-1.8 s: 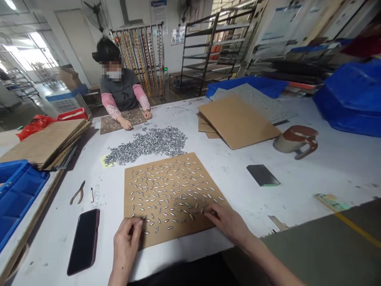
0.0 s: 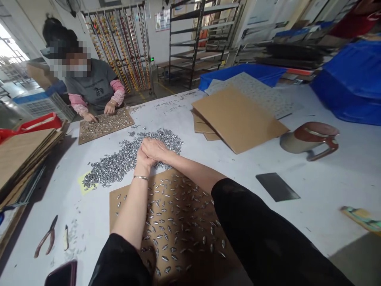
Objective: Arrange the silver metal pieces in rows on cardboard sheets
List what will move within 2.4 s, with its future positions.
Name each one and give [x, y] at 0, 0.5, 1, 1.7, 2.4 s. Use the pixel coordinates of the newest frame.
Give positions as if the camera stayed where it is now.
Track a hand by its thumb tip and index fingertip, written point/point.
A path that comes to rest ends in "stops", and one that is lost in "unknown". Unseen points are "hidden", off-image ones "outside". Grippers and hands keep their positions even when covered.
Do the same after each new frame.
handful of silver metal pieces: hidden [145, 157] [141, 194] [141, 205] [147, 206]
left hand: [148, 142]/[153, 137] [146, 150]/[146, 146] [145, 184]/[146, 178] [146, 195]/[145, 187] [151, 196]/[152, 188]

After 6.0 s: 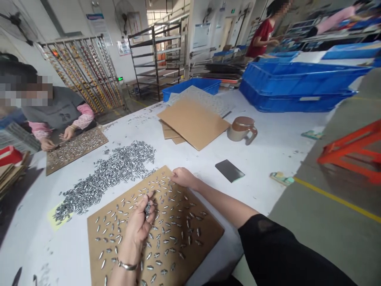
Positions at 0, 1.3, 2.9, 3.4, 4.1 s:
handful of silver metal pieces: [147, 210] [154, 205] [144, 208] [148, 212] [154, 238]
left hand: [150, 197]/[152, 194] [157, 190]/[155, 195] [147, 197]/[146, 194] [147, 199]/[152, 199] [156, 221]/[159, 222]
right hand: [174, 178]/[174, 182] [166, 178]/[166, 180] [161, 175]/[160, 178] [158, 184]/[158, 187] [164, 173]/[166, 174]

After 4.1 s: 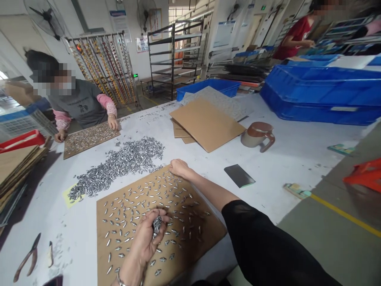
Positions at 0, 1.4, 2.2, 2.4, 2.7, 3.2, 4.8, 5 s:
handful of silver metal pieces: [157, 225] [170, 246] [174, 244] [177, 247] [173, 245] [169, 239] [168, 243] [174, 253]
left hand: [160, 210]/[162, 212] [176, 228]/[179, 230] [169, 217]/[176, 224] [174, 218]/[180, 230] [176, 224]/[181, 229] [171, 221]/[176, 223] [170, 224]/[175, 226] unknown
right hand: [171, 168]/[172, 170] [182, 182]/[182, 185] [178, 238]/[173, 239] [181, 241]/[179, 244] [186, 198]/[183, 200] [192, 183]/[189, 183] [183, 187]/[183, 189] [178, 225]/[177, 228]

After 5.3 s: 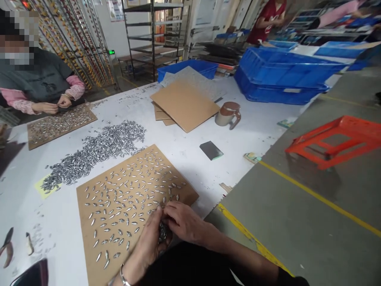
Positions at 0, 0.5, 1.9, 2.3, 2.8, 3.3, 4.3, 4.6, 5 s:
handful of silver metal pieces: [163, 232] [148, 237] [143, 230] [146, 227] [145, 226] [142, 228] [143, 231] [144, 228] [147, 228]
left hand: [161, 207]/[164, 213] [150, 217]/[155, 218] [149, 213]/[150, 211] [152, 211]/[152, 213] [149, 208]/[150, 212] [145, 208]/[146, 208] [146, 211]/[144, 219] [150, 209]/[150, 214] [149, 213]/[151, 211]
right hand: [165, 218]/[165, 223] [164, 177]/[161, 179] [161, 173]/[162, 177] [158, 181]/[161, 184] [152, 203]/[152, 204] [152, 196]/[154, 200] [155, 197]/[157, 199] [152, 213]/[152, 214] [151, 179]/[150, 182]

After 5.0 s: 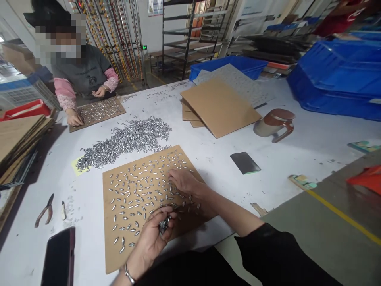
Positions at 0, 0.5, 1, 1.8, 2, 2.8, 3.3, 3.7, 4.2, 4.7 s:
handful of silver metal pieces: [164, 225] [161, 227] [160, 215] [161, 223] [162, 222] [159, 222] [150, 223] [157, 233] [177, 250] [181, 250]
left hand: [167, 211]/[168, 208] [169, 213]/[167, 211] [171, 211]/[164, 215] [165, 209]/[165, 209] [165, 207]/[167, 210] [150, 199]/[159, 205] [146, 203]/[155, 207] [151, 206]/[161, 208] [184, 231]/[187, 233] [189, 232]/[190, 228]
right hand: [171, 177]/[170, 179] [173, 173]/[170, 176] [171, 211]/[169, 213] [167, 164]/[167, 168] [168, 165]/[168, 170] [157, 204]/[159, 209] [146, 173]/[147, 176] [156, 228]/[154, 230] [206, 210]/[204, 211] [207, 205]/[206, 205]

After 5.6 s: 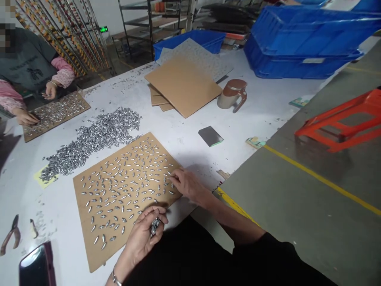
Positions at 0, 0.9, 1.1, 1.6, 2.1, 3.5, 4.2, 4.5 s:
handful of silver metal pieces: [155, 226] [162, 227] [163, 227] [157, 219] [155, 223] [147, 236] [154, 244] [146, 248]
right hand: [173, 178]/[173, 180] [164, 221]/[160, 222] [165, 218]/[164, 221] [175, 177]/[174, 180] [173, 169]/[174, 172] [156, 184]/[157, 186] [169, 207]/[170, 212] [166, 198]/[168, 201]

